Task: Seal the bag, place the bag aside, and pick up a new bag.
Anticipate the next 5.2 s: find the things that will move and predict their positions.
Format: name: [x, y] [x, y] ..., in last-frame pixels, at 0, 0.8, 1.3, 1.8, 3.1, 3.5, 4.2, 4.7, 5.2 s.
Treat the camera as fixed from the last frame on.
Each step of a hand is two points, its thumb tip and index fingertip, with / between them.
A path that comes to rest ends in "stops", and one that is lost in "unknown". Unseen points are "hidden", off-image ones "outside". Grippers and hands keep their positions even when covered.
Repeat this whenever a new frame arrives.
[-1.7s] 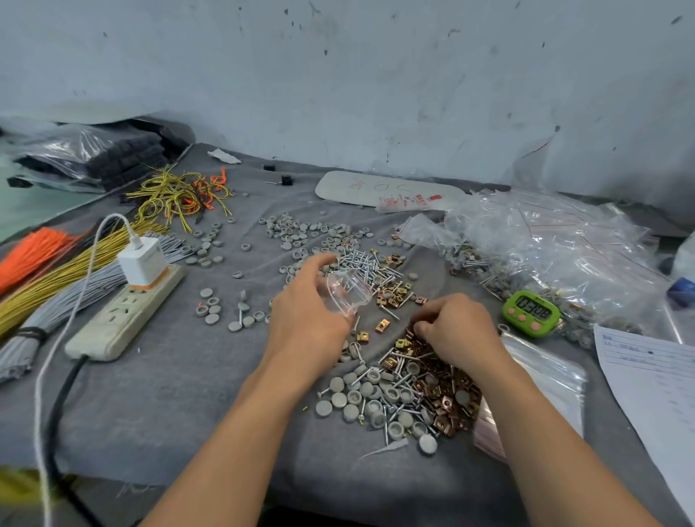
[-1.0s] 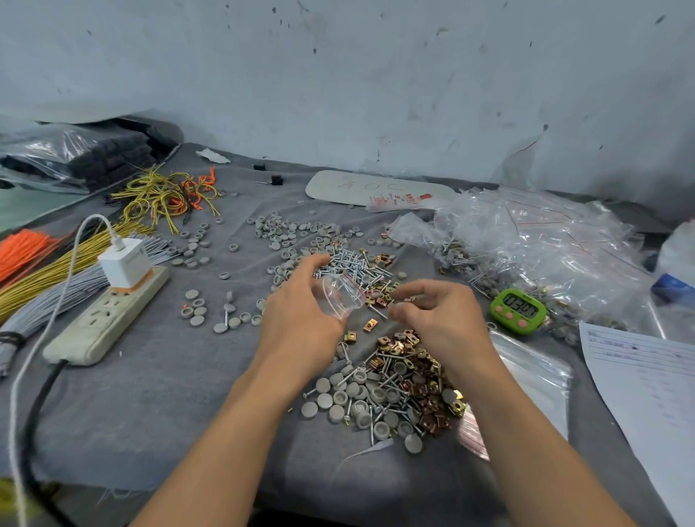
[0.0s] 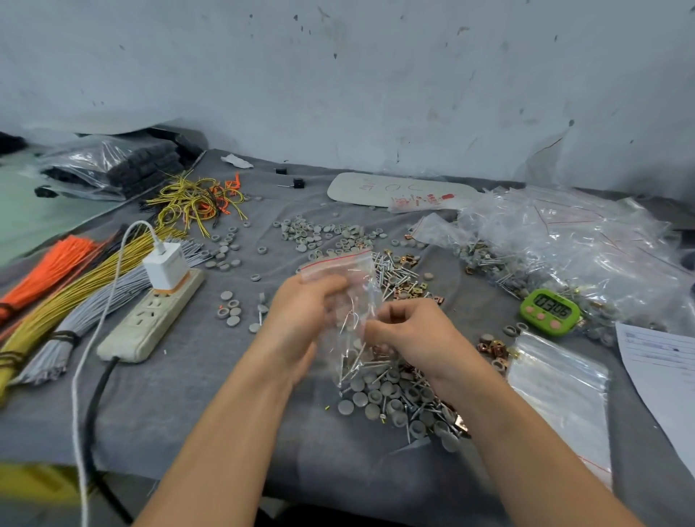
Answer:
clear zip bag with red seal: [347, 310] [368, 322] [407, 289] [419, 309] [398, 319] [402, 321] [392, 322] [402, 314] [401, 316]
left hand: [345, 285]/[358, 275] [346, 280]/[345, 283] [380, 373]/[392, 323] [392, 363]/[393, 372] [383, 297]/[377, 292] [403, 286]/[407, 283] [395, 283]/[397, 286] [401, 271]/[398, 279] [383, 280]/[383, 283]
right hand: [354, 333]/[366, 339] [383, 279]/[381, 285] [437, 252]/[429, 259] [447, 264]/[448, 269] [418, 282]/[424, 287] [409, 280]/[411, 282] [397, 283]/[399, 285] [425, 279]/[420, 286] [423, 282]/[424, 287]

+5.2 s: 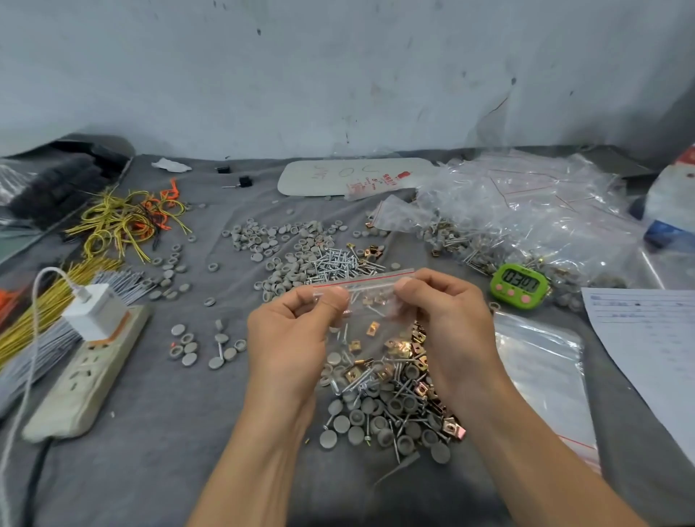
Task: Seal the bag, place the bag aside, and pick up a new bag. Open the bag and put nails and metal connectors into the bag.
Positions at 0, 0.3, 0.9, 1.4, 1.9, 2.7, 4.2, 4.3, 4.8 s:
clear zip bag with red seal: [369, 331] [357, 336] [367, 335] [365, 334] [443, 281] [567, 282] stops
clear zip bag with red seal: hidden hidden hidden hidden hidden hidden [497, 312] [484, 359] [461, 403]
left hand: [344, 293]/[345, 299] [355, 295]/[359, 294] [361, 299]/[362, 300] [355, 304]/[357, 309] [436, 312]/[439, 304] [568, 411]/[568, 377] [460, 293]/[489, 307] [426, 274]/[470, 308] [432, 372]/[441, 377]
right hand: [388, 288]/[388, 298] [367, 289]/[364, 298] [379, 293]/[373, 300] [386, 284]/[379, 294] [448, 288]/[434, 295] [628, 295]/[630, 255] [536, 304]/[533, 314] [509, 326]/[509, 341] [444, 347]/[455, 340]

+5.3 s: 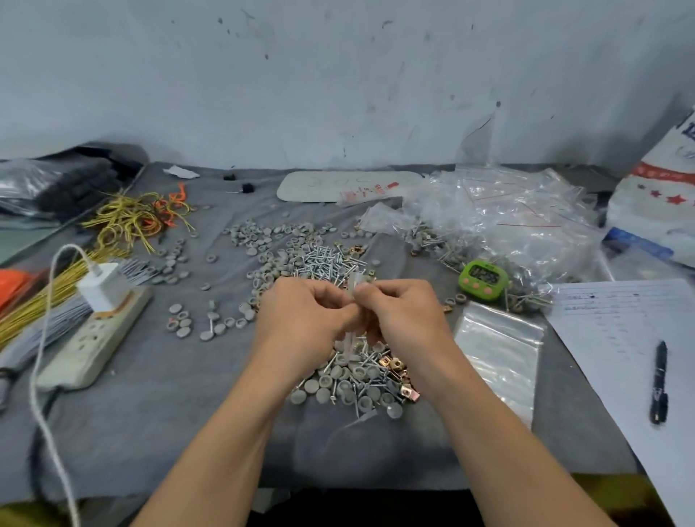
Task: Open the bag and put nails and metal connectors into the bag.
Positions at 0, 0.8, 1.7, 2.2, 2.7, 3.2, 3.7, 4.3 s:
clear zip bag with red seal: [354, 315] [344, 317] [337, 305] [253, 326] [330, 328] [288, 320] [281, 319] [274, 311]
left hand: [365, 313]/[363, 312] [330, 324]/[320, 297] [325, 346]/[347, 285] [343, 355]/[360, 288] [302, 350]/[336, 299] [281, 342]/[281, 284] [308, 350]/[280, 285] [291, 331]/[276, 283]
right hand: [357, 290]/[350, 315] [364, 292]/[366, 322] [324, 329]/[321, 309] [317, 321]/[313, 320] [314, 334]/[302, 325] [344, 332]/[349, 329] [368, 343]/[339, 338] [349, 328]/[336, 333]

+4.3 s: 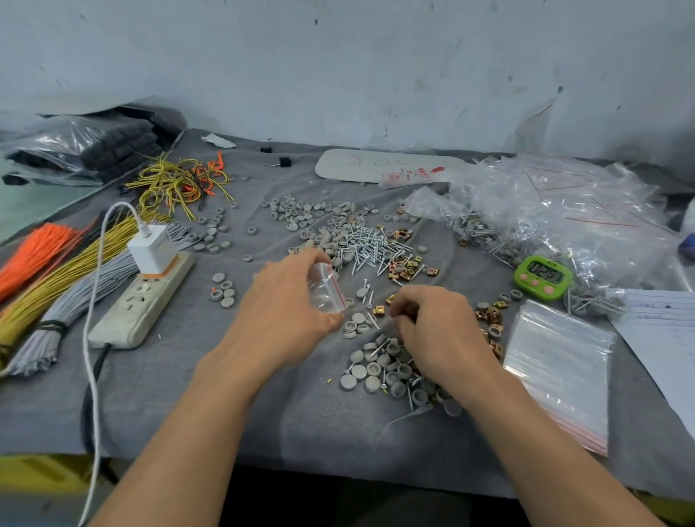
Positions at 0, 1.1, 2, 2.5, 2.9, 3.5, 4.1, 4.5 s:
clear zip bag with red seal: [327, 289] [337, 299] [331, 300] [346, 291] [352, 289] [367, 294] [401, 308] [355, 294]
brass metal connector: [391, 302] [395, 298] [390, 301] [374, 293] [381, 293] [385, 295] [408, 297] [381, 300]
left hand: [344, 312]/[330, 260] [352, 322]/[342, 272] [345, 323]/[333, 269] [372, 304]/[361, 282] [373, 300]/[386, 297] [393, 306]/[397, 286] [405, 300]/[399, 323] [380, 307]/[380, 308]
right hand: [401, 315]/[389, 318] [400, 284]/[397, 306] [391, 300]/[386, 306] [374, 294]/[369, 327] [381, 291]/[365, 322] [382, 293]/[385, 296] [401, 291]/[404, 298] [378, 311]/[382, 306]

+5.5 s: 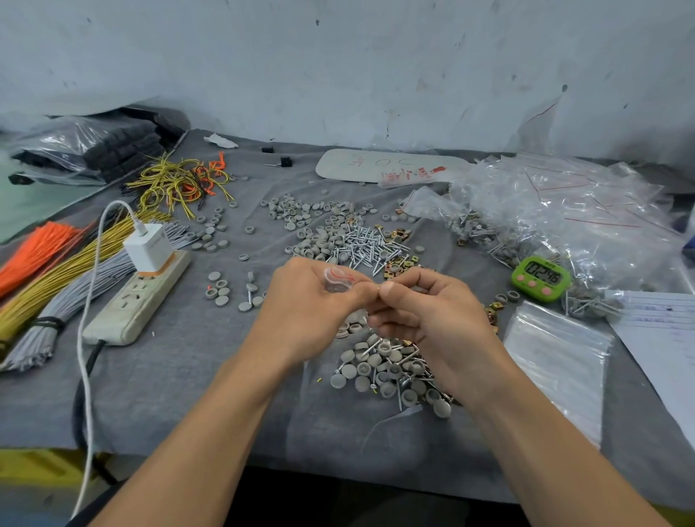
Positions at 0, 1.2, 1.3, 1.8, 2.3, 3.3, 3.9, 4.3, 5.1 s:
clear zip bag with red seal: [340, 280] [340, 279] [341, 278] [338, 278] [353, 302] [336, 296] [325, 296] [332, 300] [342, 293]
left hand: [375, 286]/[377, 288] [383, 294]/[384, 285] [380, 295]/[388, 286] [376, 292]/[376, 271] [381, 331]/[375, 317] [335, 309]/[331, 253] [329, 308]/[313, 254] [335, 310]/[325, 254] [348, 306]/[340, 244]
right hand: [377, 291]/[384, 297] [379, 292]/[381, 304] [377, 292]/[382, 304] [378, 289]/[382, 304] [371, 314]/[372, 317] [376, 317]/[366, 318] [421, 324]/[417, 326] [484, 318]/[470, 305] [460, 320]/[432, 307]

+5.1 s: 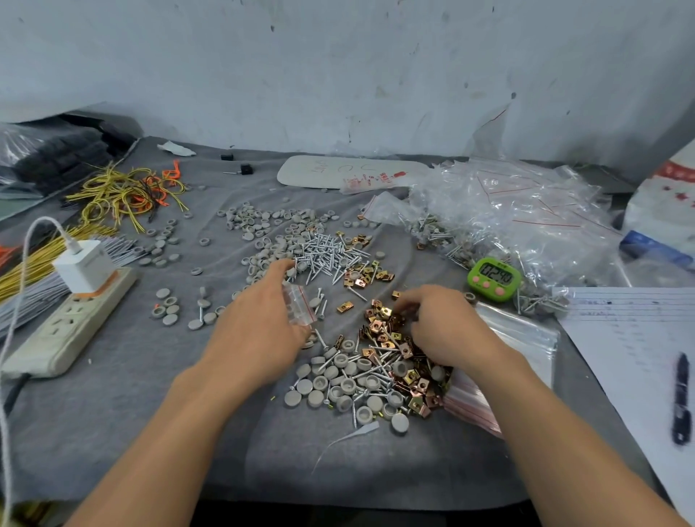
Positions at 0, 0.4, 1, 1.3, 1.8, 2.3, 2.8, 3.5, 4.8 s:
clear zip bag with red seal: [298, 305] [299, 304] [322, 311] [334, 320] [292, 294] [296, 298] [303, 301] stops
brass metal connector: hidden [397, 298] [359, 301] [338, 311] hidden hidden hidden hidden hidden
left hand: [305, 318]/[293, 255] [309, 319]/[293, 252] [347, 320]/[329, 246] [343, 336]/[353, 251] [303, 305]/[286, 235] [303, 305]/[287, 237] [306, 304]/[295, 237] [306, 306]/[294, 238] [304, 314]/[296, 240]
right hand: [418, 325]/[391, 313] [408, 305]/[393, 304] [358, 319]/[355, 295] [327, 322]/[322, 312] [409, 325]/[384, 316] [406, 312]/[405, 310] [400, 320]/[398, 309] [400, 308]/[402, 309] [420, 297]/[409, 310]

